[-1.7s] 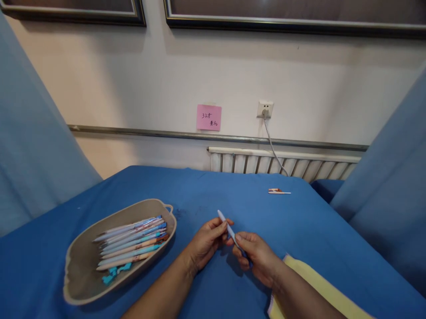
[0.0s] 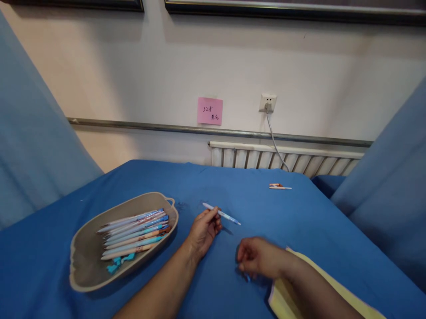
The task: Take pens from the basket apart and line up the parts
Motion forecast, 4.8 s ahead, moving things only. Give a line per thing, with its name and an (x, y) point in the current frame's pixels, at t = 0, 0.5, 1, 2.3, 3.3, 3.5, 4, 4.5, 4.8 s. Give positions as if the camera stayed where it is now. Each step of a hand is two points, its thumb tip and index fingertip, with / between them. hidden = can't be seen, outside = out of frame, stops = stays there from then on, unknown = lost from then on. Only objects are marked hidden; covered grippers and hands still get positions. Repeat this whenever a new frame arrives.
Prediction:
light blue pen: (222, 214) (228, 218) (230, 218) (238, 221) stops
small blue pen cap: (248, 277) (253, 241) hidden hidden hidden hidden hidden hidden hidden
left hand: (219, 208)/(218, 213) (229, 216)/(230, 216) (231, 216)/(231, 221) (234, 224)/(231, 225) (232, 217)/(233, 221) (235, 223)/(233, 225) (231, 216)/(233, 228) (233, 218)/(232, 220) (230, 214)/(232, 229)
right hand: (243, 270)/(241, 264) (242, 221)/(238, 235) (243, 222)/(244, 227) (251, 217)/(252, 220) stops

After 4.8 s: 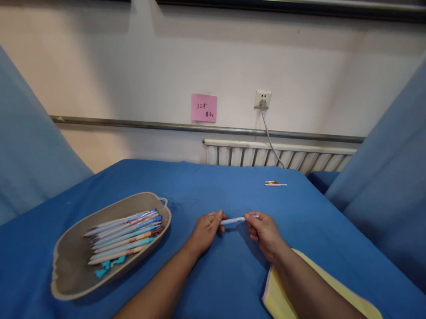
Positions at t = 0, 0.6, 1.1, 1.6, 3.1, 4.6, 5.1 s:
light blue pen: (233, 221) (235, 218) (235, 218) (231, 216) (227, 219) (221, 212) (221, 211)
left hand: (224, 213)/(226, 229) (226, 217)/(228, 217) (225, 214)/(226, 229) (222, 212)/(219, 220) (226, 214)/(228, 215) (223, 211)/(223, 211) (222, 211)/(222, 212)
right hand: (245, 214)/(249, 219) (246, 213)/(249, 218) (247, 212)/(249, 217) (246, 213)/(242, 224) (233, 227)/(232, 239) (241, 217)/(237, 222) (238, 220)/(240, 229)

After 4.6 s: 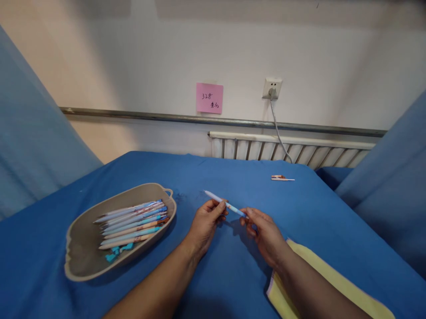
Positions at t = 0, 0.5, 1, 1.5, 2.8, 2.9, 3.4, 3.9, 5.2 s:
light blue pen: (226, 204) (226, 204) (234, 214) (246, 215) (248, 215) (248, 215) (249, 213) (249, 214) (247, 219)
left hand: (227, 203)/(227, 204) (227, 203)/(226, 204) (236, 211)/(243, 216) (239, 214)/(245, 225) (239, 213)/(242, 235) (239, 214)/(243, 230) (240, 217)/(243, 228) (242, 219)/(241, 226) (246, 226)/(242, 231)
right hand: (246, 210)/(241, 215) (243, 213)/(244, 222) (248, 207)/(243, 218) (253, 204)/(253, 211) (260, 203)/(255, 208) (260, 203)/(255, 208) (260, 203)/(255, 208) (260, 205)/(255, 207) (254, 209)/(250, 213)

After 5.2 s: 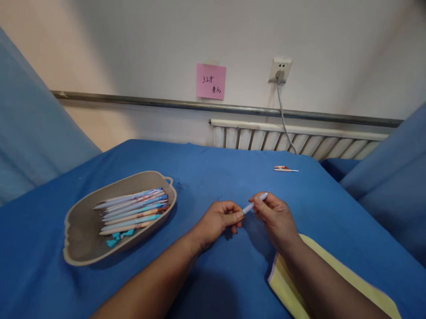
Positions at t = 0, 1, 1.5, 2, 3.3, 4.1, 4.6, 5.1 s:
light blue pen: (248, 208) (250, 205) (246, 209) (239, 227) (228, 196) (228, 198) (231, 195) (239, 202)
left hand: (247, 215)/(243, 220) (246, 211)/(243, 218) (243, 207)/(245, 223) (243, 211)/(240, 221) (232, 199)/(232, 193) (232, 198)/(229, 199) (229, 197)/(226, 195) (235, 206)/(234, 198)
right hand: (255, 198)/(252, 202) (262, 195)/(257, 200) (260, 195)/(255, 200) (249, 202)/(240, 208) (246, 206)/(239, 213) (244, 211)/(237, 212) (241, 207)/(242, 198) (250, 199)/(249, 199)

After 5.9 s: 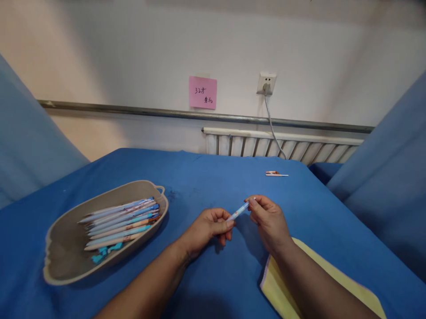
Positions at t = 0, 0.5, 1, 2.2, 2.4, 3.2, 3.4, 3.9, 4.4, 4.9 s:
light blue pen: (235, 215) (237, 215) (237, 225) (231, 230) (234, 221) (234, 225) (233, 230) stops
left hand: (237, 223)/(233, 227) (241, 219)/(239, 231) (238, 221)/(242, 236) (236, 213)/(240, 228) (240, 218)/(236, 224) (242, 220)/(240, 226) (239, 215)/(243, 229) (240, 216)/(241, 223) (236, 213)/(240, 223) (240, 217)/(239, 223)
right hand: (251, 199)/(246, 202) (243, 205)/(242, 209) (247, 207)/(241, 209) (241, 213)/(235, 212) stops

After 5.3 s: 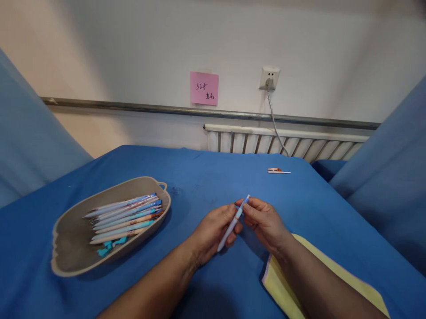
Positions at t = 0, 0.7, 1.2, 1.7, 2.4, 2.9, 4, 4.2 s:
light blue pen: (233, 224) (233, 215) (232, 212) (232, 211) (233, 214) stops
left hand: (239, 209)/(239, 218) (236, 217)/(234, 218) stops
right hand: (243, 206)/(238, 205) (239, 207)/(243, 213) (240, 208)/(241, 209) (242, 207)/(240, 205) (241, 202)/(245, 217) (238, 209)/(240, 209) (244, 202)/(242, 213) (240, 207)/(246, 219)

